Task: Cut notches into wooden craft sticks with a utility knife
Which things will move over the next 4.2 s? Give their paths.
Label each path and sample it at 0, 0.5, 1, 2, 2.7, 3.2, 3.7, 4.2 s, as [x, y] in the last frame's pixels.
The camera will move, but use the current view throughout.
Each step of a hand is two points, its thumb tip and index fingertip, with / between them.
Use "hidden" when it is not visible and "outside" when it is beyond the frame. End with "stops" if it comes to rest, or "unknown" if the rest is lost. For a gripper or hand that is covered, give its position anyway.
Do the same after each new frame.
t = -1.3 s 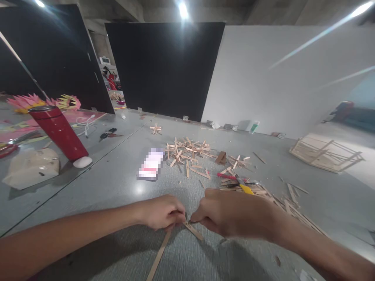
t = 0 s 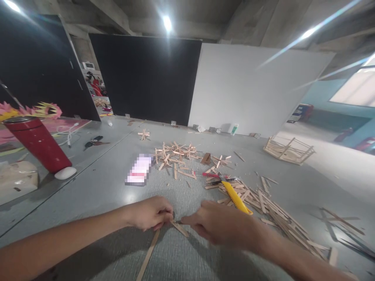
notched wooden craft stick: [178, 227] [178, 209] [184, 208] [179, 212] [184, 222] stops
slim utility knife: [185, 223] [191, 224] [198, 226] [197, 226] [196, 227] [186, 219] [183, 219] [194, 231]
left hand: [174, 222]/[162, 227] [168, 211]/[161, 221] [167, 216]/[174, 209] [169, 208]/[163, 226] [181, 217]/[167, 228] [180, 221]/[164, 228] stops
right hand: [199, 224]/[190, 235] [200, 233]/[182, 218] [209, 230]/[195, 212] [209, 233]/[195, 219] [216, 236]/[191, 225] [197, 212]/[198, 224] [192, 213]/[191, 222] [207, 239]/[190, 230]

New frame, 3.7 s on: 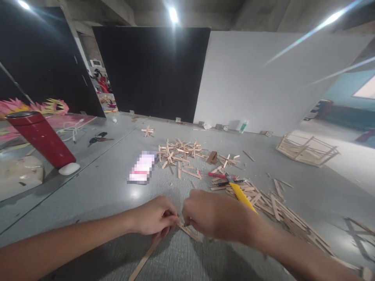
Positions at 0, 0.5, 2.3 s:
slim utility knife: [186, 223] [198, 236] [206, 231]
right hand: [196, 217]/[195, 228] [213, 246]/[193, 234] unknown

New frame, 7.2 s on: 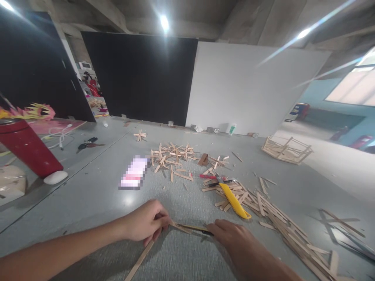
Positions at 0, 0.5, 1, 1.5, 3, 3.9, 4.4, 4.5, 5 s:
notched wooden craft stick: [178, 227] [178, 227] [178, 226] [177, 219] [178, 212] [172, 205] stops
slim utility knife: [205, 232] [178, 221] [181, 219] hidden [201, 220] [195, 215] [187, 226] [188, 227] [188, 222]
left hand: [177, 222]/[161, 233] [178, 222]/[160, 233] [178, 222]/[161, 233] [178, 216]/[163, 229] [170, 213]/[164, 225] [166, 210]/[162, 224] stops
right hand: [228, 240]/[210, 241] [192, 215]/[185, 224] [197, 217]/[190, 226] unknown

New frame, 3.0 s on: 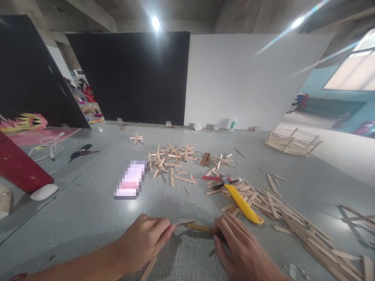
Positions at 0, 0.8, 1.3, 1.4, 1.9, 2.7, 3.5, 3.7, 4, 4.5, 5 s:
notched wooden craft stick: [180, 223] [174, 214] [174, 213] [174, 213] [177, 214] [177, 215] [176, 214] [172, 211] [170, 210] [180, 227] [177, 237]
slim utility knife: [207, 230] [200, 225] [192, 240] [193, 241] [192, 234] [202, 224] [189, 251] [201, 225] [192, 237] [200, 233] [200, 238]
left hand: [171, 226]/[166, 239] [166, 222]/[163, 237] [168, 224]/[165, 238] [167, 223]/[164, 238] [168, 224]/[165, 240] [168, 225]/[165, 242] [168, 222]/[163, 239] [165, 220]/[161, 237] [165, 218]/[161, 236] [182, 259]/[173, 243] [184, 274]/[183, 220]
right hand: [219, 232]/[214, 236] [214, 250]/[205, 251] [209, 280]/[191, 260] [207, 272]/[193, 252] [206, 259]/[196, 253] [213, 244]/[205, 246] [204, 271]/outside [214, 239]/[213, 254] [206, 259]/[211, 274] [212, 239]/[199, 229] [216, 241]/[201, 240]

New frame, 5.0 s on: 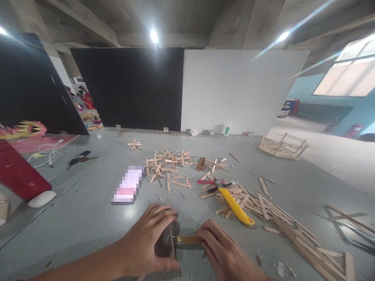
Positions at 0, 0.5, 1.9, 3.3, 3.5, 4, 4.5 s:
notched wooden craft stick: [172, 240] [172, 248] [174, 251] [198, 277] [200, 277] [200, 255] outside
slim utility knife: [195, 240] [195, 245] [191, 258] hidden hidden hidden hidden
left hand: [179, 276]/[178, 224] [169, 261]/[182, 216] [183, 279]/[184, 232] outside outside [187, 268]/[190, 274] outside/[194, 280]
right hand: [209, 243]/[195, 242] [204, 245]/[198, 250] [207, 258]/[194, 245] [198, 271]/outside [199, 270]/outside [212, 252]/[209, 271] outside

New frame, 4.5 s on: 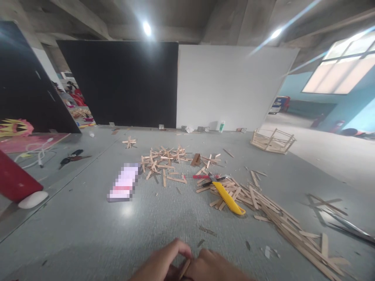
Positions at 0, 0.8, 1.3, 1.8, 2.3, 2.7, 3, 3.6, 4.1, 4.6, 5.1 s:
notched wooden craft stick: [185, 269] [165, 248] [153, 236] [166, 227] [170, 216] [173, 217] [167, 214] [165, 215] [169, 223] [170, 228] [168, 227]
slim utility knife: hidden [210, 212] [200, 214] [200, 214] [202, 216] [204, 218] [208, 222] [207, 220] [207, 221] [207, 221] [210, 212]
left hand: outside/[189, 267] [164, 220]/[162, 223] [152, 224]/[162, 208] [158, 218]/[163, 218] [160, 213]/[161, 222] [166, 219]/[167, 213] [159, 222]/[167, 242] [156, 226]/[165, 223] [150, 242]/[158, 233] [151, 247]/[160, 243] [167, 230]/[167, 228]
right hand: [185, 278]/outside [208, 213]/[211, 228] [201, 215]/[205, 226] [200, 215]/[203, 223] [202, 217]/[204, 225] [202, 217]/[204, 226] [201, 217]/[204, 224] [201, 218]/[206, 227] [202, 218]/[204, 226] [202, 218]/[204, 225] [209, 215]/[205, 211]

